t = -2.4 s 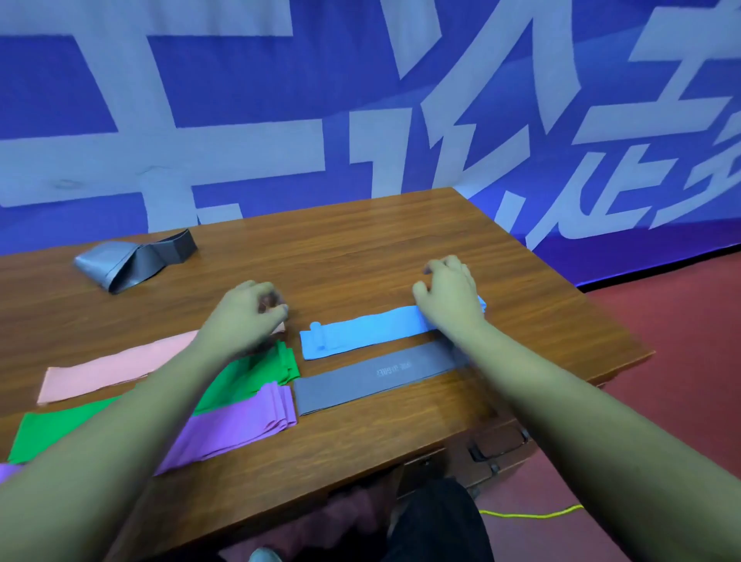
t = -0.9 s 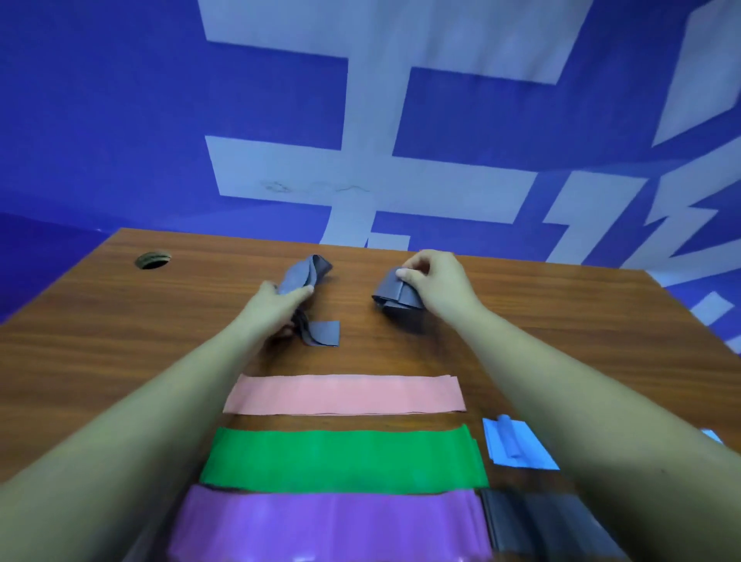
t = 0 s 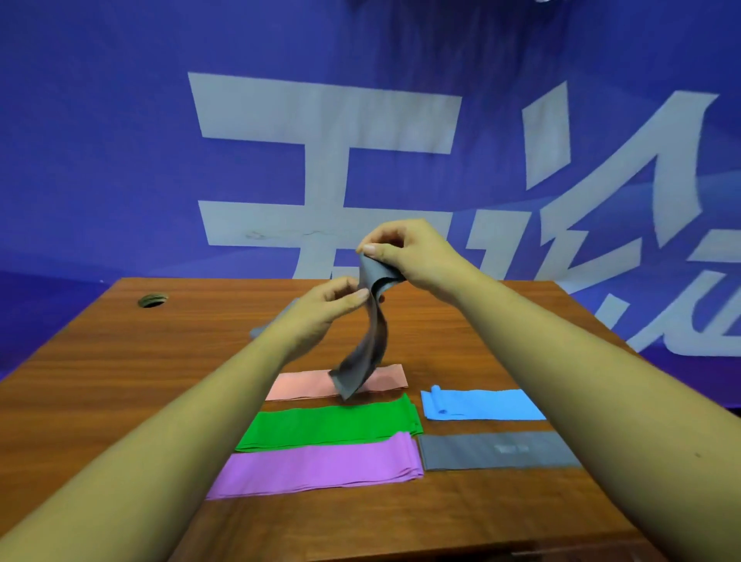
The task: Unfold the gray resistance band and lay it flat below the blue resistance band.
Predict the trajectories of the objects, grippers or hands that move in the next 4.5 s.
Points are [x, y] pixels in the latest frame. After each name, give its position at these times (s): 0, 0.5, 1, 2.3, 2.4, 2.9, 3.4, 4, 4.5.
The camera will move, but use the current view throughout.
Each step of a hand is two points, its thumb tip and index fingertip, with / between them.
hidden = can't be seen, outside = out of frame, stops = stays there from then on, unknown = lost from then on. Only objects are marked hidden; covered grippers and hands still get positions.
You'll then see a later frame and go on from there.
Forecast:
gray resistance band: [375, 324] [405, 335] [489, 378] [498, 443] [498, 444] [490, 444] [506, 443] stops
gray resistance band: [264, 327] [264, 327] [264, 327] [264, 327] [264, 327] [264, 327] [264, 327] [278, 331] [306, 295]
left hand: [370, 294]/[376, 292] [427, 322]/[426, 317] [475, 414]/[453, 409] [438, 439]/[433, 437] [449, 447]/[433, 435] [458, 471]/[453, 439] [290, 355]/[287, 341] [269, 353]/[253, 329] [294, 301]/[280, 297]
right hand: [367, 245]/[362, 252] [462, 306]/[453, 301] [562, 337]/[571, 339] [592, 429]/[599, 435] [593, 431]/[598, 436] [518, 456]/[513, 436] [390, 360]/[389, 346] [299, 339]/[311, 340] [321, 260]/[323, 250]

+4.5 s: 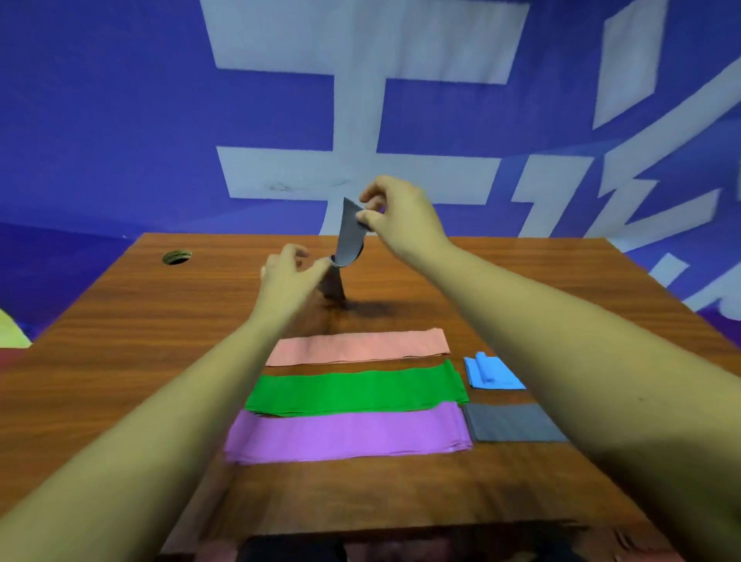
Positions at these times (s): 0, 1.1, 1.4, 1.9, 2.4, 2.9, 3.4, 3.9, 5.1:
gray resistance band: [344, 253] [591, 366] [592, 395] [571, 423] [571, 423] [546, 427] [551, 424] [589, 413] [612, 427]
left hand: [329, 259]/[314, 254] [586, 426]/[549, 393] [516, 435]/[511, 387] [504, 429]/[493, 392] [506, 445]/[494, 403] [505, 448]/[487, 407] [511, 413]/[508, 407] [548, 357]/[557, 382] [601, 455]/[586, 398]
right hand: [362, 212]/[363, 201] [677, 281]/[688, 289] [707, 348]/[711, 359] [664, 408]/[678, 419] [667, 415]/[682, 404] [554, 442]/[539, 405] [557, 442]/[551, 415] [562, 413]/[574, 392] [642, 414]/[654, 414]

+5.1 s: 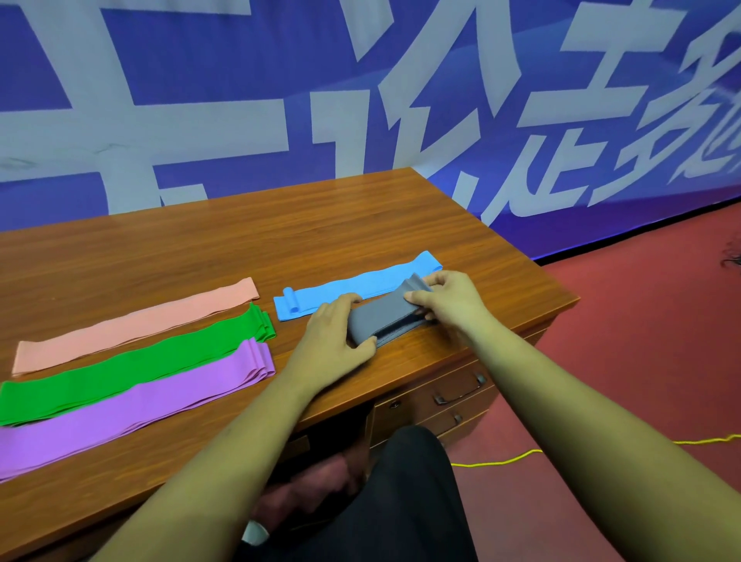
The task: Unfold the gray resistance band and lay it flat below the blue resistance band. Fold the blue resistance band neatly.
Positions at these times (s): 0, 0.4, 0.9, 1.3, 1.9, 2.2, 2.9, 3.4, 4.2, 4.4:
blue resistance band: [359, 286] [359, 286] [359, 286] [359, 286] [318, 284] [320, 284] [323, 278] [355, 260] [380, 271] [381, 276]
left hand: [375, 338]/[362, 297] [372, 340]/[362, 304] [363, 341]/[363, 320] [315, 298]/[321, 293] [299, 301]/[292, 297] [284, 302]/[286, 285] [293, 279]/[297, 276] [337, 256]/[334, 246] [367, 293]/[359, 264] [366, 298]/[366, 270]
right hand: [407, 297]/[417, 293] [410, 300]/[421, 300] [411, 307]/[411, 297] [399, 280]/[398, 273] [346, 284]/[337, 291] [346, 286]/[338, 292] [338, 284]/[336, 290] [357, 254]/[355, 257] [401, 261]/[413, 262] [403, 266]/[411, 263]

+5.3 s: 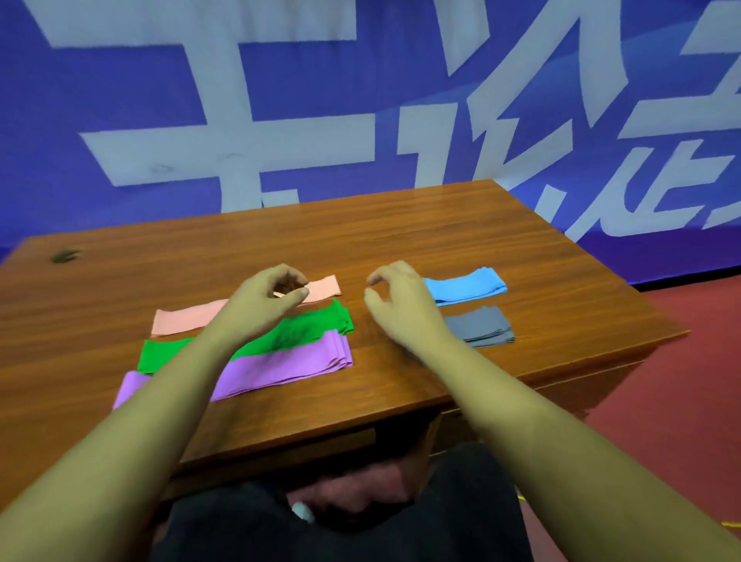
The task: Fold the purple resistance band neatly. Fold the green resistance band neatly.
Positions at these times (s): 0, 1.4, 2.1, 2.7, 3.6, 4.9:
purple resistance band: [255, 371] [209, 369] [251, 353] [246, 363] [246, 376] [241, 373]
green resistance band: [272, 335] [272, 335] [272, 335] [272, 335] [272, 335] [236, 343]
left hand: [305, 293]/[310, 290] [226, 373]/[213, 359] [256, 382]/[242, 338] [236, 384]/[230, 346] [227, 402]/[230, 376] [162, 360]/[149, 372]
right hand: [371, 292]/[370, 286] [249, 334]/[233, 354] [289, 334]/[282, 337] [298, 344]/[303, 324] [294, 361]/[303, 332] [214, 343]/[250, 364]

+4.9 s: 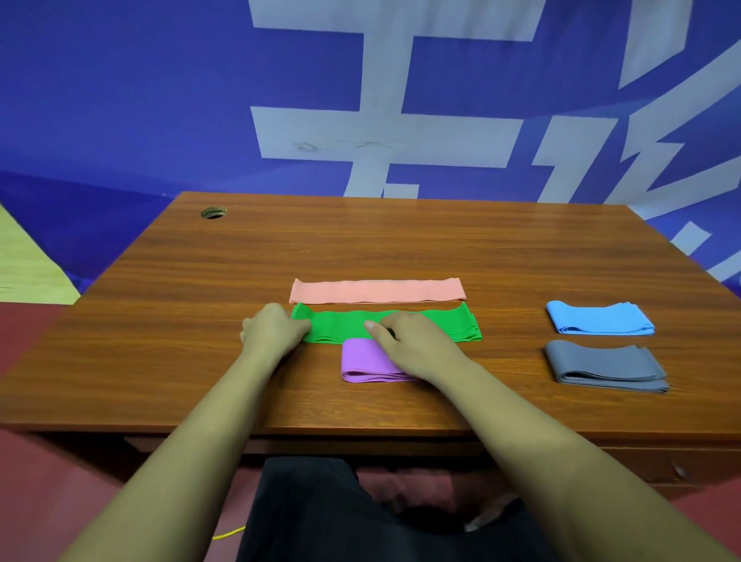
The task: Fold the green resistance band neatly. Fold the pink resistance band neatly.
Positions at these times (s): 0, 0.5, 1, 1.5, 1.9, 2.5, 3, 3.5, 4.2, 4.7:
green resistance band: [365, 324] [391, 298] [410, 289] [408, 302] [408, 316] [408, 322] stops
pink resistance band: [377, 291] [377, 291] [377, 291] [377, 291] [377, 291] [377, 291] [367, 290] [362, 288] [398, 273] [415, 288]
left hand: [304, 326]/[291, 333] [389, 301]/[373, 271] [403, 325]/[406, 281] [378, 326]/[384, 292] [384, 332]/[383, 314] [367, 305]/[376, 301] [303, 286]/[282, 291] [319, 273]/[315, 265] [396, 285]/[384, 258] [380, 289]/[392, 282]
right hand: [366, 322]/[393, 350] [385, 260]/[377, 279] [413, 279]/[406, 275] [428, 292]/[429, 292] [435, 312]/[443, 309] [443, 314]/[452, 300] [376, 280]/[374, 283] [375, 273]/[371, 279] [409, 263]/[412, 255] [450, 277]/[448, 272]

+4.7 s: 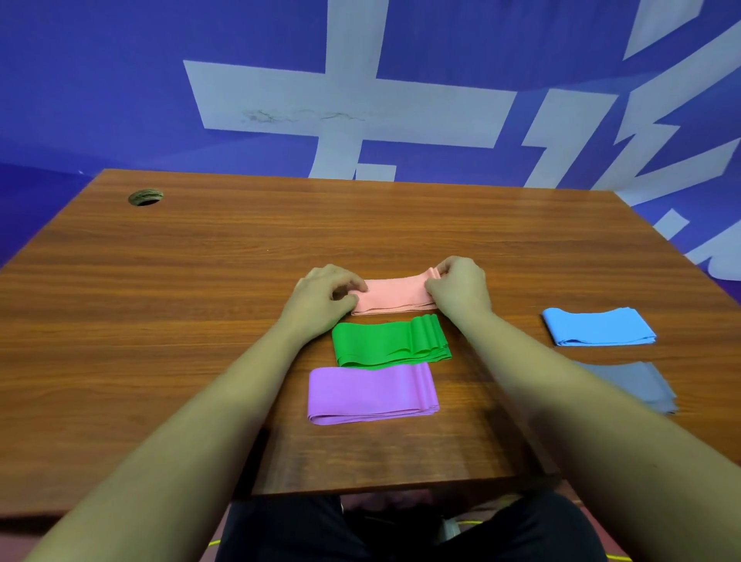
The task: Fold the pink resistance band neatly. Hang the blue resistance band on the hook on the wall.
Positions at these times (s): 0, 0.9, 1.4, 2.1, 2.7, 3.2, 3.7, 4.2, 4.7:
blue resistance band: [599, 327] [599, 327] [580, 325] [597, 319] outside hidden hidden hidden outside
left hand: [354, 298]/[369, 289] [473, 290]/[481, 284] [546, 317]/[539, 308] [574, 316]/[572, 311] outside outside outside outside outside
right hand: [436, 281]/[433, 274] [586, 303]/[582, 291] [589, 315]/[573, 305] [589, 317]/[590, 313] outside outside unknown

